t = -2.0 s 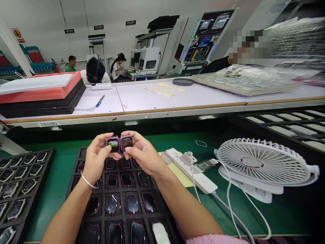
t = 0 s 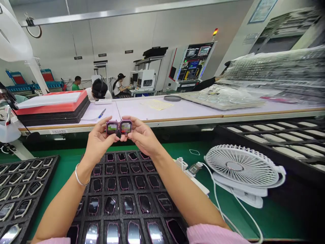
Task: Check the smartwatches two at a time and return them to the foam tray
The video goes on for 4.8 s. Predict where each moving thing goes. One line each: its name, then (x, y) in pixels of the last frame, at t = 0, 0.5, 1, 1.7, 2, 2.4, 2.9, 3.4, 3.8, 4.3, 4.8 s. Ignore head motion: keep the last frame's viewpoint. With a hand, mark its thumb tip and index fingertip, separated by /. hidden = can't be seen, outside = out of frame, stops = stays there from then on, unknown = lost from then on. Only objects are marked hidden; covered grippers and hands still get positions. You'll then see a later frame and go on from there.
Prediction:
purple smartwatch: (112, 127) (112, 154) (114, 158) (115, 196) (114, 208) (107, 158) (87, 157) stops
purple smartwatch: (126, 127) (121, 152) (123, 154) (134, 175) (144, 180) (119, 158) (99, 158) stops
purple smartwatch: (110, 157) (110, 157) (110, 157) (110, 157) (110, 157) (110, 157) (110, 157) (110, 157) (111, 154) (108, 161) (108, 164)
purple smartwatch: (121, 157) (121, 157) (121, 157) (121, 157) (121, 157) (121, 157) (121, 157) (121, 155) (122, 154) (116, 162) (116, 162)
left hand: (119, 134)/(111, 118) (117, 155)/(113, 147) (117, 158)/(115, 150) (105, 188)/(116, 182) (102, 192)/(116, 193) (111, 158)/(109, 153) (90, 159)/(89, 151) (104, 156)/(103, 153) (114, 155)/(113, 155) (114, 163)/(112, 159) (112, 168)/(110, 160)
right hand: (126, 135)/(123, 119) (122, 155)/(119, 147) (122, 157)/(121, 151) (138, 167)/(134, 184) (151, 168)/(141, 188) (118, 158)/(118, 156) (99, 164)/(96, 155) (114, 153)/(115, 150) (119, 156)/(119, 154) (117, 164)/(115, 159) (119, 167)/(114, 159)

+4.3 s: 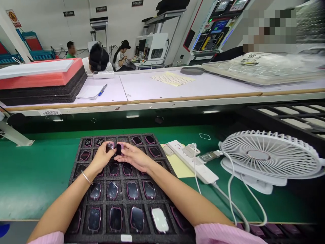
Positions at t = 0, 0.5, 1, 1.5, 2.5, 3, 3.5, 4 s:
right hand: (119, 150)/(117, 144) (122, 154)/(116, 145) (123, 154)/(116, 145) (124, 154)/(117, 145) (125, 155)/(117, 145) (125, 155)/(117, 145) (125, 155)/(117, 145) (124, 148)/(118, 142)

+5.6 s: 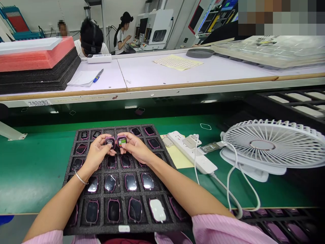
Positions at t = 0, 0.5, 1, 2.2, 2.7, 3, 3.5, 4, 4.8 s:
purple smartwatch: (110, 142) (110, 142) (112, 144) (110, 140) (106, 133) (102, 128) (93, 116) (106, 118) (108, 112)
purple smartwatch: (122, 141) (122, 140) (123, 142) (122, 139) (165, 201) (139, 152) (121, 119) (121, 118) (125, 110)
right hand: (120, 146)/(118, 136) (120, 149)/(119, 135) (121, 142)/(120, 137) (121, 145)/(119, 135) (171, 231)/(153, 177) unknown

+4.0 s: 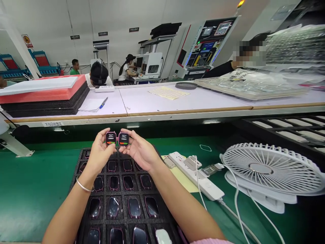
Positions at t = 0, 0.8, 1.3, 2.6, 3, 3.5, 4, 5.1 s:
purple smartwatch: (111, 138) (113, 134) (116, 137) (115, 138) (118, 138) (118, 139) (116, 133) (120, 93)
purple smartwatch: (123, 139) (127, 133) (128, 139) (127, 138) (129, 138) (130, 139) (129, 133) (142, 93)
left hand: (118, 145)/(111, 129) (117, 140)/(112, 125) (119, 144)/(115, 128) (121, 143)/(116, 130) (119, 143)/(117, 130) (116, 142)/(117, 131) (115, 135)/(116, 124) (130, 103)/(120, 79)
right hand: (129, 129)/(121, 130) (134, 123)/(125, 123) (135, 127)/(125, 130) (127, 144)/(125, 131) (128, 142)/(126, 131) (128, 144)/(126, 132) (132, 126)/(126, 125) (142, 103)/(138, 80)

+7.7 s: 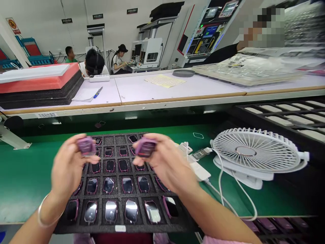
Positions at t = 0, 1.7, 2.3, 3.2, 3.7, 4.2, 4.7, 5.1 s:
purple smartwatch: (87, 146) (110, 139) stops
purple smartwatch: (145, 147) hidden (120, 138) stops
purple smartwatch: (133, 139) (131, 137) (107, 151) (107, 155) (106, 157) (107, 158) stops
purple smartwatch: hidden (142, 132) (115, 155) (119, 153) (118, 156) stops
left hand: (91, 142)/(97, 137) (134, 137)/(129, 135) (112, 154)/(111, 146) (113, 159)/(110, 149) (111, 160)/(110, 151) (112, 162)/(110, 152) stops
right hand: (146, 141)/(136, 139) (139, 135)/(139, 132) (116, 158)/(114, 148) (122, 154)/(116, 148) (121, 162)/(118, 153) stops

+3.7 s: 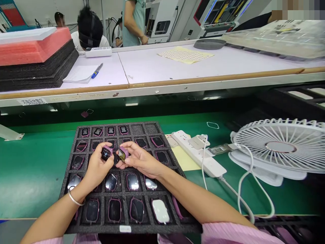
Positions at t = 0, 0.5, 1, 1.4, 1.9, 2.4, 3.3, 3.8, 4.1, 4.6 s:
purple smartwatch: (107, 153) (108, 154) (108, 156) (108, 156) (108, 156) (108, 156) (114, 152) stops
purple smartwatch: (122, 154) (123, 155) (123, 156) (123, 157) (123, 158) (124, 157) (128, 148) (128, 150) stops
right hand: (125, 161)/(121, 148) (126, 162)/(121, 148) (126, 164)/(121, 149) (127, 163)/(121, 150) (128, 165)/(121, 151) (128, 164)/(121, 151) (128, 152)/(124, 139) (126, 154)/(123, 143) (126, 152)/(123, 144) (126, 157)/(123, 145)

